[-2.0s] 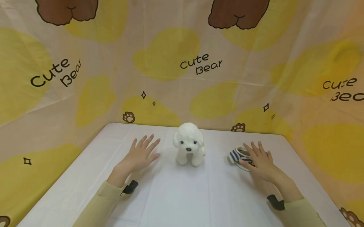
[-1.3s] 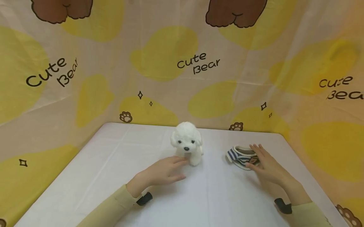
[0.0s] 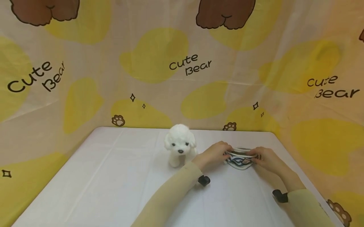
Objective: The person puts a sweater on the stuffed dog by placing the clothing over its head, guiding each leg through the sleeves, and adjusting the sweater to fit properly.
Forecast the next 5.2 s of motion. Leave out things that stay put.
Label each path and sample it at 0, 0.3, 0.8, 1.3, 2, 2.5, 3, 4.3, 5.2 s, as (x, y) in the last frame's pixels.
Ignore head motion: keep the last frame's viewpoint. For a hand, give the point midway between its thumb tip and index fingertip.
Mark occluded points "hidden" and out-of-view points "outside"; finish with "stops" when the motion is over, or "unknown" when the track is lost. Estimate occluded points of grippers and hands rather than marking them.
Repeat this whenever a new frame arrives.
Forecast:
blue and white striped sweater: (240, 159) (238, 160) (237, 157) (226, 142) (200, 125) (186, 119) (177, 127) (178, 132) (178, 129)
left hand: (229, 154) (226, 156) (223, 149) (212, 132) (185, 115) (171, 109) (161, 118) (161, 123) (162, 120)
right hand: (248, 158) (247, 160) (246, 153) (238, 138) (214, 119) (201, 113) (190, 120) (192, 124) (192, 120)

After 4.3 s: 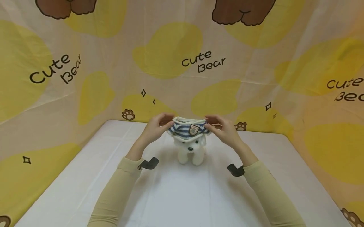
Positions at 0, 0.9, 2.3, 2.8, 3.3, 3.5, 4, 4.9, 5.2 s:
blue and white striped sweater: (189, 129) (189, 126) (190, 128) (189, 127) (189, 129) (190, 132) (190, 137) (190, 141) (190, 141)
left hand: (172, 120) (174, 116) (171, 134) (175, 136) (178, 140) (179, 143) (176, 146) stops
right hand: (204, 122) (203, 118) (204, 138) (198, 138) (198, 137) (199, 140) (201, 149) stops

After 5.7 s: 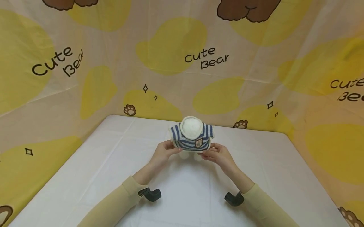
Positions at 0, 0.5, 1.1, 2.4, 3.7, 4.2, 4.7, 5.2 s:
blue and white striped sweater: (192, 140) (191, 141) (191, 142) (193, 146) stops
left hand: (180, 146) (165, 137) (185, 127) (185, 132) (185, 130) (192, 131) stops
right hand: (202, 151) (210, 142) (195, 126) (200, 134) (202, 133) (203, 133) (207, 141) (200, 154)

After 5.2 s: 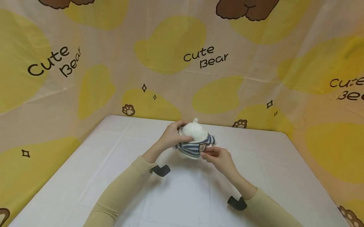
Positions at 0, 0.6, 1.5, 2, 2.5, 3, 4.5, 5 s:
blue and white striped sweater: (195, 148) (194, 148) (193, 151) (193, 152) (196, 150) (195, 151) (193, 156) (193, 158)
right hand: (200, 154) (199, 152) (202, 158) (202, 159) (201, 154) (200, 153) (199, 162) (199, 164)

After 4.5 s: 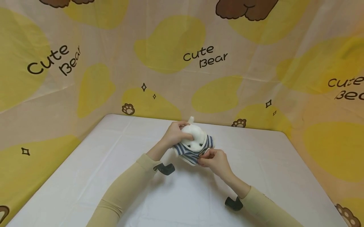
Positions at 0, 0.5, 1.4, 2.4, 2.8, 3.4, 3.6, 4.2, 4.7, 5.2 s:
left hand: (190, 132) (190, 133) (194, 132) (193, 132) (193, 133) (189, 130) (185, 131) (176, 139) (174, 139) (173, 141)
right hand: (198, 161) (198, 163) (212, 138) (209, 144) (208, 147) (197, 131) (194, 129) (196, 129) stops

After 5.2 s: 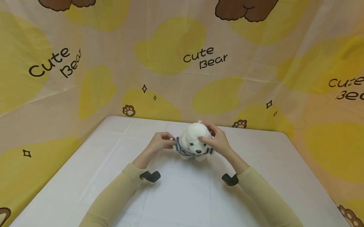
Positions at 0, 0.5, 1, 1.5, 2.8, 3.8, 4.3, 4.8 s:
white stuffed dog: (196, 141) (194, 140) (194, 141) (195, 141) (203, 145) (205, 144) (200, 145) (194, 146)
blue and white striped sweater: (192, 153) (193, 152) (194, 152) (195, 152) (204, 151) (205, 147) (199, 147) (192, 145)
left hand: (173, 142) (177, 135) (183, 141) (185, 141) (190, 138) (190, 138) (184, 136) (178, 138)
right hand: (198, 131) (203, 133) (205, 142) (211, 145) (208, 136) (211, 134) (206, 139) (199, 138)

